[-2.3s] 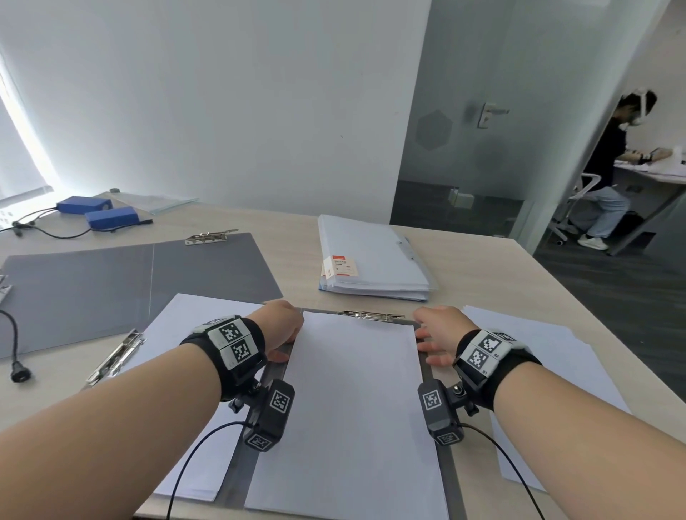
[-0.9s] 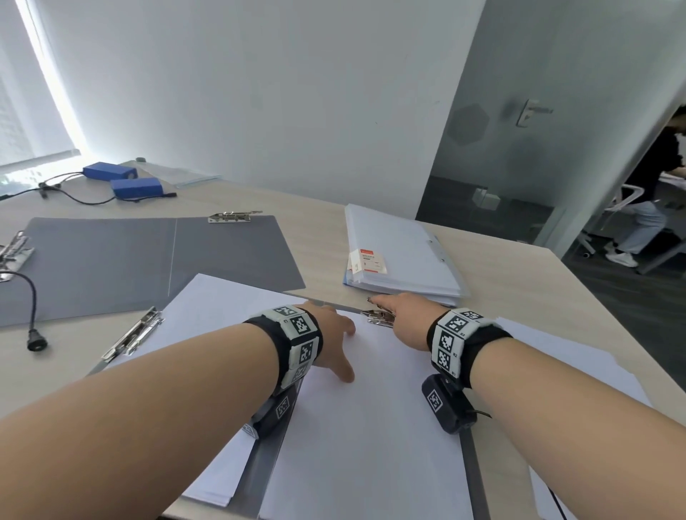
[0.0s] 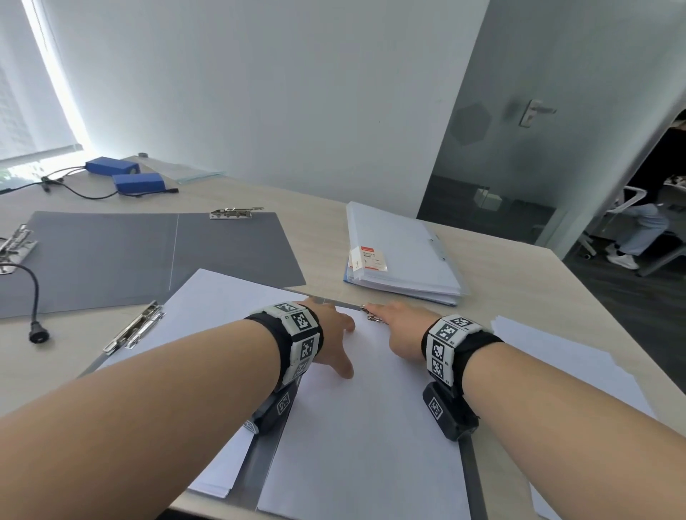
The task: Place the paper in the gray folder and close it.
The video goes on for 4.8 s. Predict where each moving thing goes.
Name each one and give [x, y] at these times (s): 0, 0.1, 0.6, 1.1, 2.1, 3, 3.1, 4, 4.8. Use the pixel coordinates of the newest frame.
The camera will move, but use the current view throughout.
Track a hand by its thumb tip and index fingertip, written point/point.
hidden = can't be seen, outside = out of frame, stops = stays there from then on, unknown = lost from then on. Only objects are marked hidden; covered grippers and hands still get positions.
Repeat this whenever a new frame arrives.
gray folder with red and white label: [281, 413] [281, 413] [281, 413] [281, 413] [414, 383] [418, 398] [418, 380] [412, 262] [405, 248]
left hand: [356, 373]/[352, 326] [355, 372]/[351, 326] [284, 323]/[279, 305] [149, 354]/[129, 343] [381, 328]/[383, 320] [374, 381]/[378, 353] [372, 368]/[382, 335] [381, 264]/[372, 255] [392, 261]/[400, 252]
right hand: [399, 331]/[366, 302] [398, 338]/[368, 304] [387, 388]/[373, 366] [379, 403]/[373, 378] [550, 274]/[493, 297] [492, 416]/[499, 431] [489, 407]/[494, 416] [472, 289]/[474, 292] [519, 290]/[514, 289]

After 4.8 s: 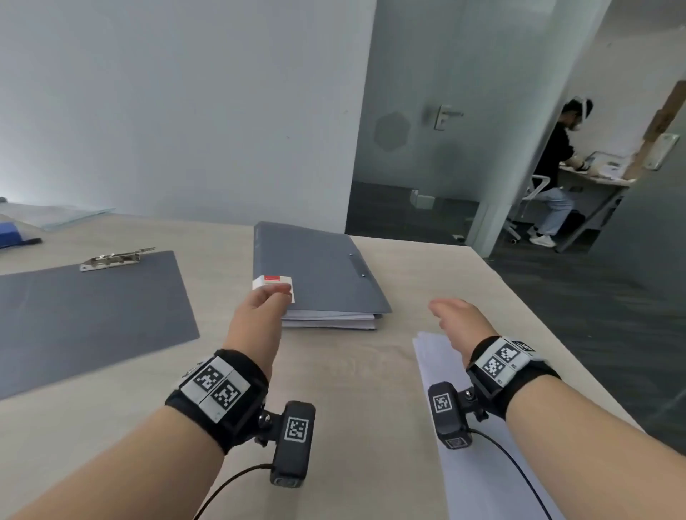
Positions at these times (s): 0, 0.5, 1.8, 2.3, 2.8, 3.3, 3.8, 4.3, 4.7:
gray folder with metal clips: [75, 319] [75, 319] [75, 319] [75, 319] [75, 319] [75, 319] [75, 319] [75, 319] [11, 331]
stack of white paper: [477, 440] [477, 440] [561, 428] [612, 393] [638, 394] [627, 401] [525, 357] [302, 328] [212, 330]
left hand: [285, 298]/[293, 287] [483, 422]/[470, 404] [480, 386]/[450, 358] [508, 358]/[514, 343] [511, 368]/[513, 342] [520, 400]/[511, 386] [437, 380]/[443, 383] [150, 348]/[164, 354] [10, 403]/[8, 390]
right hand: [431, 304]/[427, 302] [604, 438]/[592, 434] [622, 431]/[605, 408] [670, 408]/[643, 377] outside/[637, 392] [684, 475]/[622, 414] [566, 420]/[551, 409] [343, 366]/[332, 365] [256, 361]/[247, 365]

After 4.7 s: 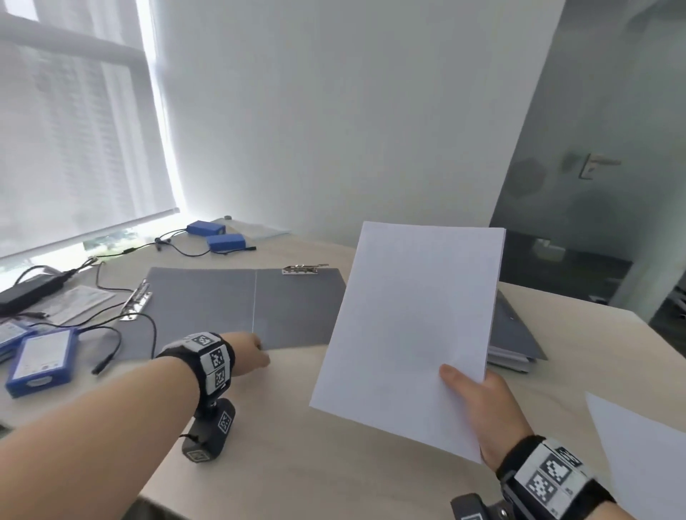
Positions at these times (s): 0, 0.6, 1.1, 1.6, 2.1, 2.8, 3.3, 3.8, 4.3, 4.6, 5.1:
gray folder with metal clips: [249, 308] [249, 327] [309, 341] stops
stack of white paper: [413, 335] [360, 322] [310, 335] [285, 332] [264, 350] [272, 358] [259, 369] [261, 373] [258, 371] stops
black cable with plug: [153, 338] [153, 338] [144, 332] [139, 321] [134, 329] [148, 329] stops
left hand: [267, 354]/[259, 346] [263, 383]/[273, 373] [175, 368]/[183, 364] [137, 361]/[146, 365] [114, 359]/[115, 371] [165, 368]/[169, 357] [168, 366]/[169, 351] [168, 367]/[169, 352] [169, 368]/[168, 350] [168, 368]/[166, 351] [167, 368]/[162, 343]
right hand: [442, 368]/[433, 370] [375, 354]/[366, 352] [323, 355]/[319, 357] [294, 351]/[292, 354] [278, 363]/[274, 364] [287, 367]/[286, 366] [272, 365]/[275, 365] [269, 340]/[284, 351] [295, 343]/[300, 348] [299, 337]/[301, 341] [305, 338]/[307, 343]

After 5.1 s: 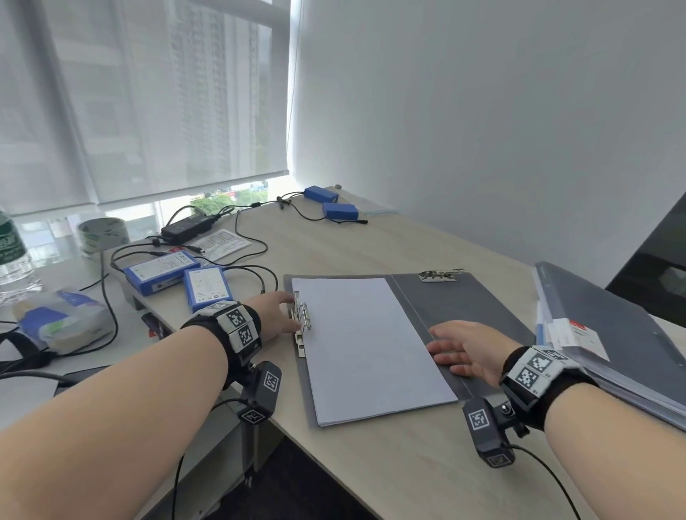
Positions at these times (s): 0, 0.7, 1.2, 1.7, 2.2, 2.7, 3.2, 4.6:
left hand: [300, 323]/[293, 299] [304, 313]/[298, 316] [312, 330]/[294, 314] [307, 356]/[291, 310] [318, 336]/[298, 295] [544, 424]/[548, 426] outside outside
right hand: [435, 328]/[431, 333] [442, 335]/[433, 338] [441, 335]/[433, 337] [440, 338]/[433, 337] [440, 340]/[434, 336] [608, 422]/[586, 426] outside outside

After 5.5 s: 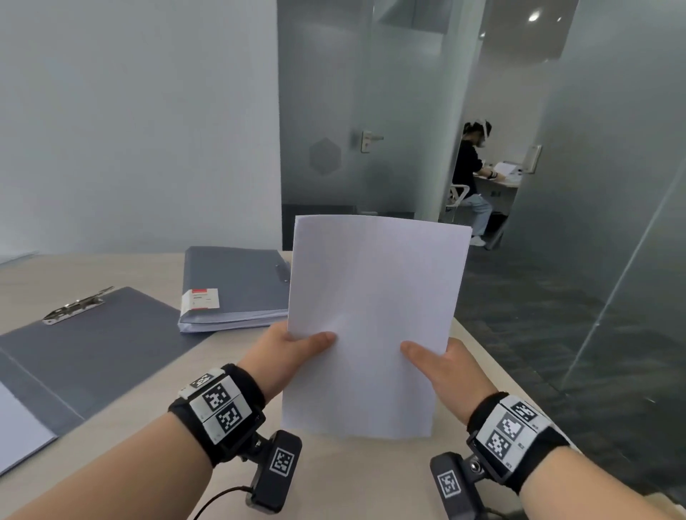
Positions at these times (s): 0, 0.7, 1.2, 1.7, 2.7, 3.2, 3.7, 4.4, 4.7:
gray folder with metal clips: [70, 365] [70, 365] [70, 365] [51, 388] [19, 460] [13, 493] stops
thin stack of white paper: [373, 324] [134, 336] [143, 318] [149, 313] [179, 332] [159, 368] [147, 468] [147, 439] [144, 445]
left hand: [334, 336]/[334, 329] [91, 354]/[100, 359] [76, 372]/[82, 384] [67, 435]/[72, 433] [67, 516]/[55, 515] [63, 404]/[86, 388] [23, 483]/[37, 478] [36, 431]/[46, 442] [20, 418]/[22, 422]
right hand: [405, 342]/[394, 340] [221, 351]/[222, 350] [189, 345]/[183, 343] [193, 332]/[190, 329] [234, 346]/[230, 339] [229, 383]/[220, 381] [205, 403]/[210, 403] [193, 365]/[196, 369] [189, 359]/[193, 360]

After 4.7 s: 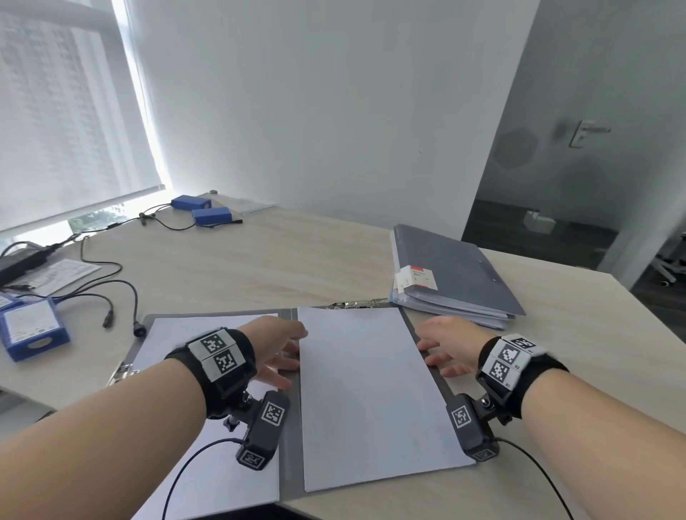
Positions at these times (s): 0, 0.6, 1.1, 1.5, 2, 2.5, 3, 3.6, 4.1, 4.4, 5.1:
gray folder with metal clips: [289, 388] [289, 388] [289, 388] [289, 388] [289, 388] [289, 388] [289, 388] [289, 388] [291, 392] [292, 394] [311, 354]
stack of white paper: [204, 402] [204, 402] [204, 402] [204, 402] [204, 402] [204, 402] [204, 402] [204, 402] [204, 402] [204, 402] [246, 343]
left hand: [306, 336]/[301, 339] [310, 336]/[311, 335] [322, 329]/[320, 315] [320, 342]/[311, 320] [320, 342]/[309, 319] [320, 339]/[310, 318] [319, 342]/[309, 324] [317, 328]/[314, 304] [316, 429]/[318, 370] [214, 517]/[297, 423] [253, 334]/[252, 284]
right hand: [417, 333]/[415, 335] [414, 327]/[409, 330] [399, 314]/[393, 314] [380, 307]/[371, 303] [369, 292]/[367, 285] [361, 300]/[341, 286] [345, 320]/[321, 312] [380, 344]/[368, 330] [395, 414]/[399, 365] [398, 414]/[405, 370] [398, 400]/[415, 368]

